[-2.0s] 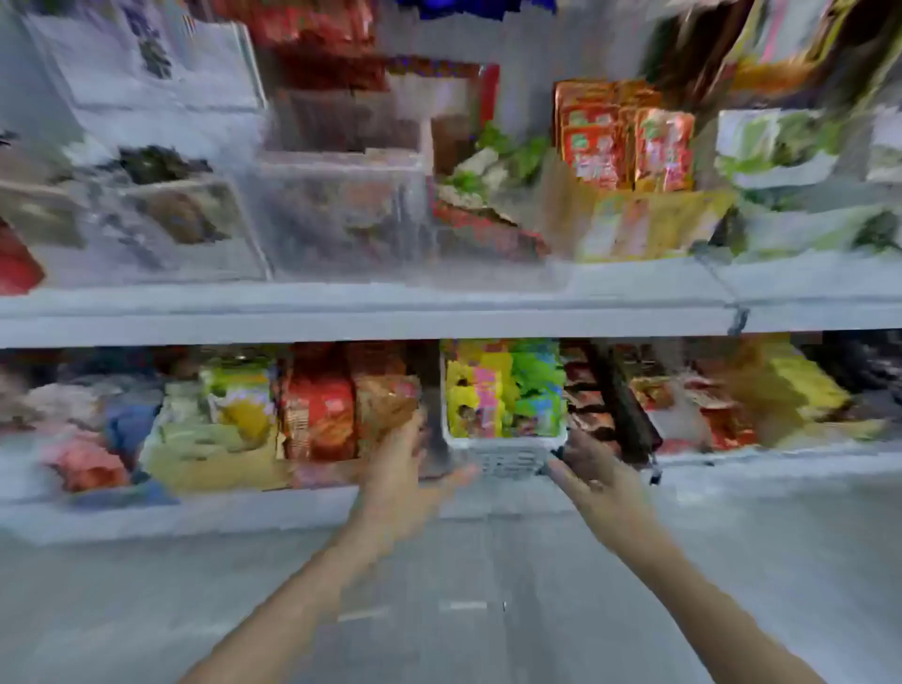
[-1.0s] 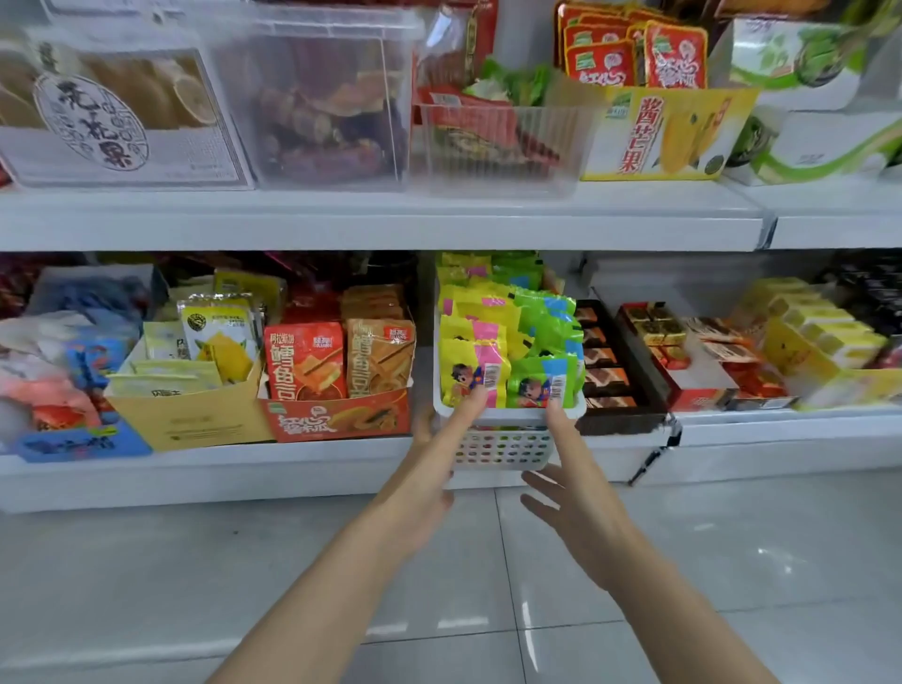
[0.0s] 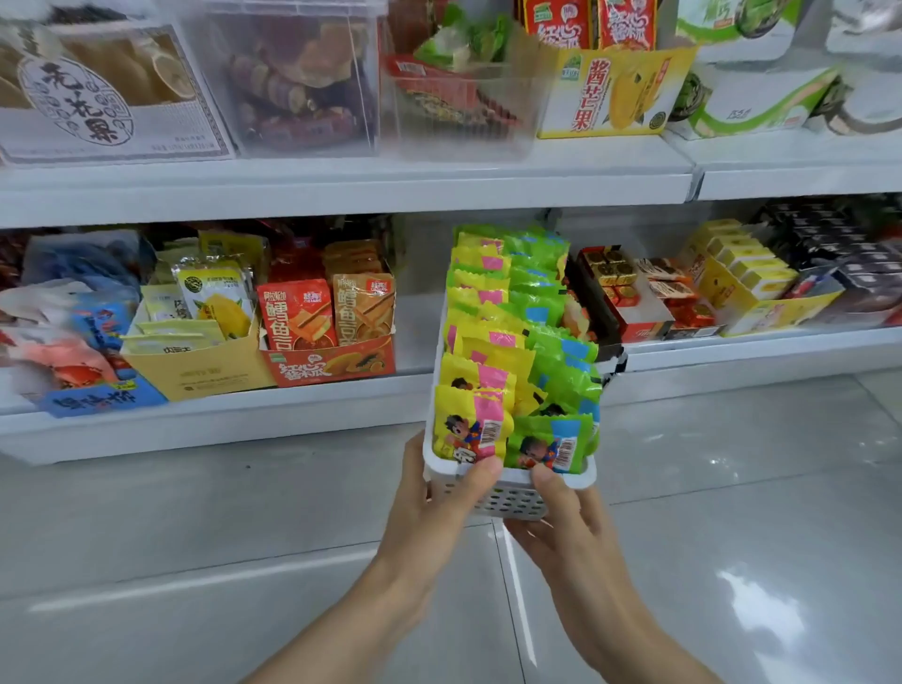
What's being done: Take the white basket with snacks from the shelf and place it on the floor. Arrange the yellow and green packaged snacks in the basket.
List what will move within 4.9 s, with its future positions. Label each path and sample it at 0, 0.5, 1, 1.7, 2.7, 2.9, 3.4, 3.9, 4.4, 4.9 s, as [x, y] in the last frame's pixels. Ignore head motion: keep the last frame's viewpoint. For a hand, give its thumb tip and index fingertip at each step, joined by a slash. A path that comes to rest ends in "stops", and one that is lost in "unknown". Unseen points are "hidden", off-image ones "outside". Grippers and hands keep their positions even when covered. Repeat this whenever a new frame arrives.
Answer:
white plastic basket of snacks: [513, 378] [503, 480] [487, 535] stops
yellow and pink sausage packet: hidden hidden hidden hidden [468, 494] [470, 505] [466, 552] [463, 581] [510, 554] [513, 561]
left hand: [501, 473]/[470, 421] [481, 599]/[454, 519] [486, 623]/[462, 565] [476, 613]/[440, 560] [446, 442]/[438, 417] [462, 478]/[453, 432] [459, 513]/[484, 508] [451, 478]/[461, 493] [506, 594]/[518, 560] [491, 585]/[545, 597]
right hand: [524, 472]/[530, 443] [522, 622]/[527, 545] [503, 620]/[509, 583] [518, 628]/[555, 539] [473, 481]/[453, 478] [475, 489]/[466, 463] [496, 492]/[496, 467] [470, 484]/[462, 497] [524, 445]/[517, 475] [540, 447]/[527, 467]

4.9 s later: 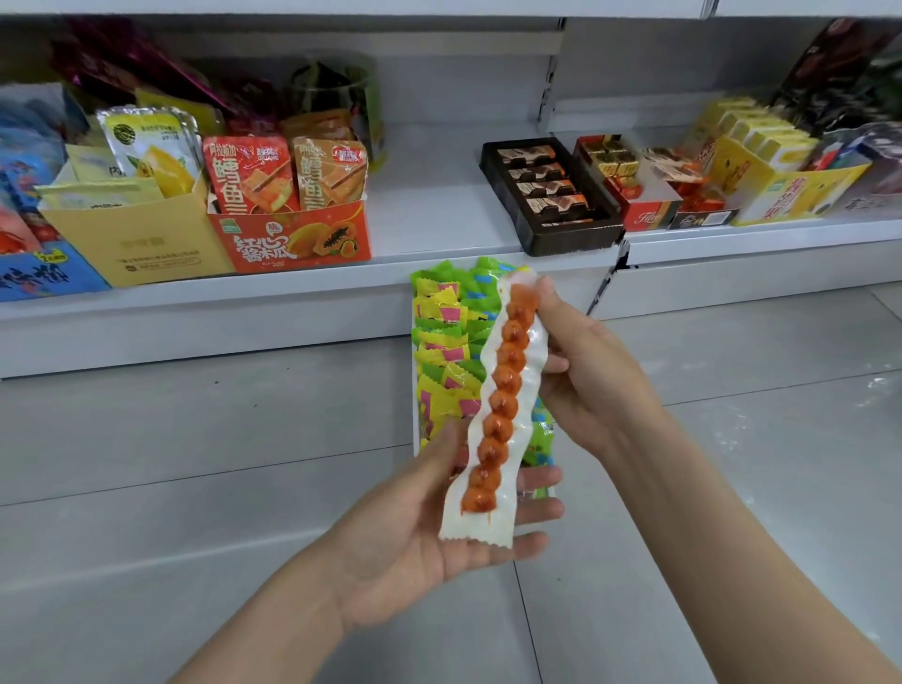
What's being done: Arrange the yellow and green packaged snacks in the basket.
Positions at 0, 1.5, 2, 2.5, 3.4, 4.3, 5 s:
yellow and pink sausage packet: [500, 406] [481, 447] [466, 482] [448, 489] hidden hidden hidden
yellow and pink sausage packet: hidden hidden hidden hidden [437, 357] [474, 372] [455, 398]
left hand: [473, 420]/[538, 444] [429, 518]/[429, 490] [429, 452]/[425, 449] [421, 435]/[419, 435] [436, 337]/[461, 340] [460, 404]/[458, 348] [448, 423]/[475, 403]
right hand: [531, 284]/[516, 307] [545, 405]/[551, 397] [510, 451]/[505, 448] [445, 478]/[456, 460] [460, 377]/[429, 359] [495, 352]/[485, 352] [476, 295]/[461, 306]

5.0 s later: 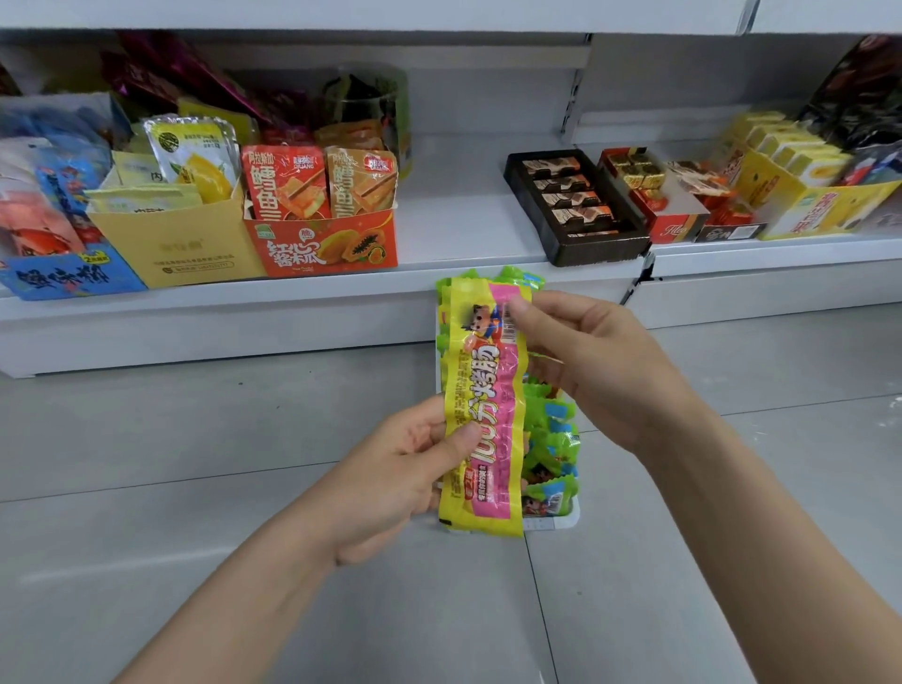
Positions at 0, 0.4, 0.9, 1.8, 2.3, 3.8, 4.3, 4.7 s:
yellow and pink sausage packet: [486, 406] [522, 375] [531, 371] [557, 407] [503, 464] hidden hidden hidden
yellow and pink sausage packet: hidden hidden hidden hidden hidden [490, 354] [503, 375] [446, 383]
left hand: [479, 431]/[505, 412] [479, 426]/[503, 412] [443, 418]/[459, 398] [455, 513]/[457, 494] [459, 520]/[460, 510] [439, 261]/[446, 259] [458, 321]/[445, 306] [436, 329]/[465, 327]
right hand: [511, 304]/[492, 314] [564, 292]/[558, 290] [597, 295]/[558, 325] [636, 391]/[614, 361] [543, 450]/[537, 431] [501, 387]/[479, 390] [508, 380]/[484, 354] [462, 429]/[466, 363]

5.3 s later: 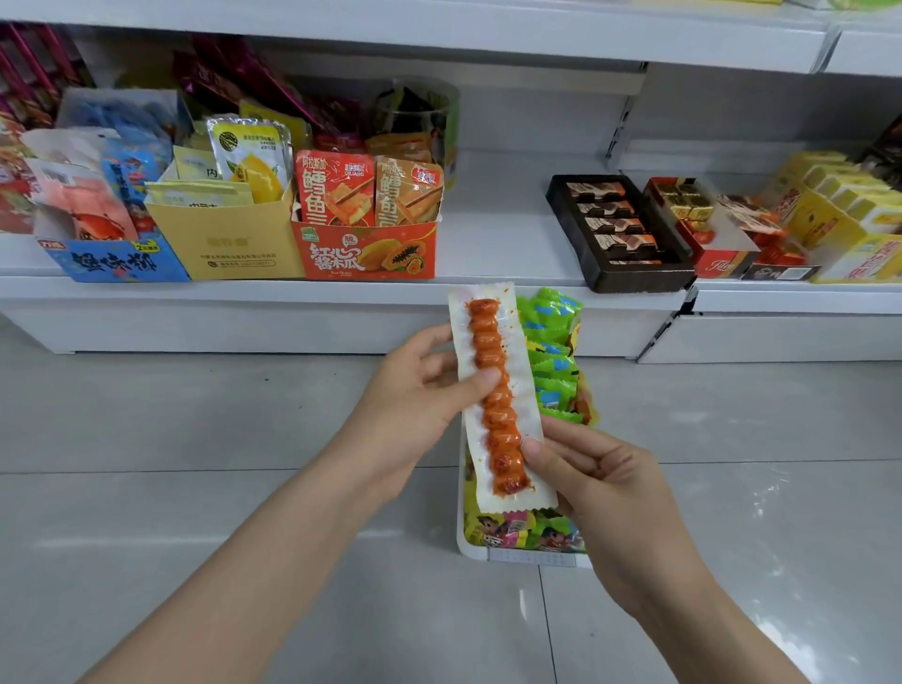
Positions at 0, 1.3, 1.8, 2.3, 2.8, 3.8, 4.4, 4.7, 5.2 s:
yellow and pink sausage packet: [498, 396] [508, 406] [540, 367] [596, 383] [535, 458] [506, 503] [506, 503] hidden hidden
yellow and pink sausage packet: hidden hidden hidden hidden hidden [506, 463] [535, 402] [549, 390] [541, 397]
left hand: [498, 374]/[486, 337] [513, 384]/[529, 371] [511, 406]/[524, 376] [480, 531]/[494, 501] [473, 528]/[484, 517] [482, 526]/[480, 514] [492, 513]/[471, 473] [511, 431]/[508, 401] [500, 433]/[512, 403]
right hand: [525, 452]/[514, 419] [607, 322]/[584, 307] [604, 334]/[598, 302] [697, 334]/[703, 322] [595, 422]/[585, 413] [511, 451]/[515, 449] [590, 340]/[589, 353] [601, 285]/[598, 303] [583, 296]/[579, 301]

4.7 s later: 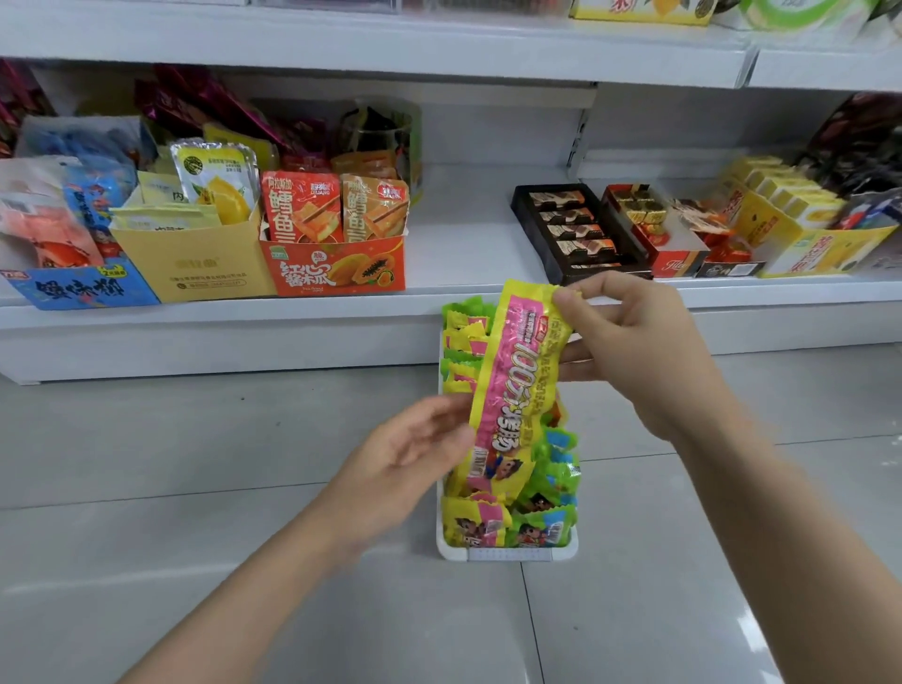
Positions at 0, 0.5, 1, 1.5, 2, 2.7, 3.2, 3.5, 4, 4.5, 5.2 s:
yellow and pink sausage packet: [514, 391] [508, 398] [498, 380] [494, 389] [513, 373] [525, 368] [591, 329] [593, 348] [525, 441] [477, 472] hidden
left hand: [478, 432]/[478, 404] [471, 435]/[482, 405] [454, 401]/[505, 416] [491, 432]/[471, 399] [441, 386]/[496, 404] [472, 414]/[467, 413] [462, 436]/[458, 419] [481, 474]/[486, 476] [450, 507]/[458, 509] [449, 503]/[460, 504] [453, 493]/[461, 497]
right hand: [556, 289]/[554, 306] [541, 301]/[541, 305] [528, 320]/[528, 303] [569, 291]/[512, 306] [562, 314]/[537, 305] [601, 277]/[562, 297] [655, 303]/[647, 281] [667, 323]/[653, 300] [547, 415]/[538, 390] [471, 466]/[471, 448] [510, 446]/[516, 441]

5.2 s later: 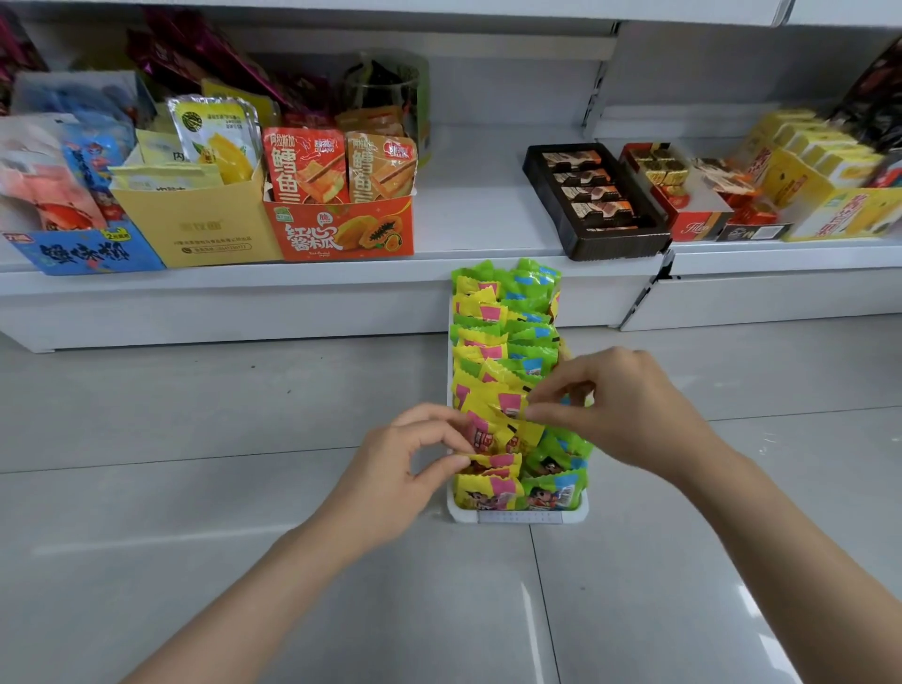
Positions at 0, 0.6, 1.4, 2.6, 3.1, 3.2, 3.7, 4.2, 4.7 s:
yellow and pink sausage packet: [496, 413] [502, 413] [559, 336] [510, 301] [499, 312] [504, 320] [502, 317] [502, 322] [571, 264]
left hand: [463, 457]/[472, 460] [464, 443]/[463, 431] [458, 421]/[479, 425] [476, 370]/[513, 368] [455, 373]/[455, 350] [458, 384]/[463, 362] [437, 361]/[490, 370] [464, 383]/[463, 358] [428, 377]/[441, 364]
right hand: [521, 410]/[528, 405] [518, 416]/[522, 410] [608, 243]/[608, 260] [556, 205]/[543, 200] [540, 238]/[506, 251] [546, 241]/[514, 250] [546, 236]/[516, 238] [596, 211]/[522, 237] [628, 210]/[624, 199]

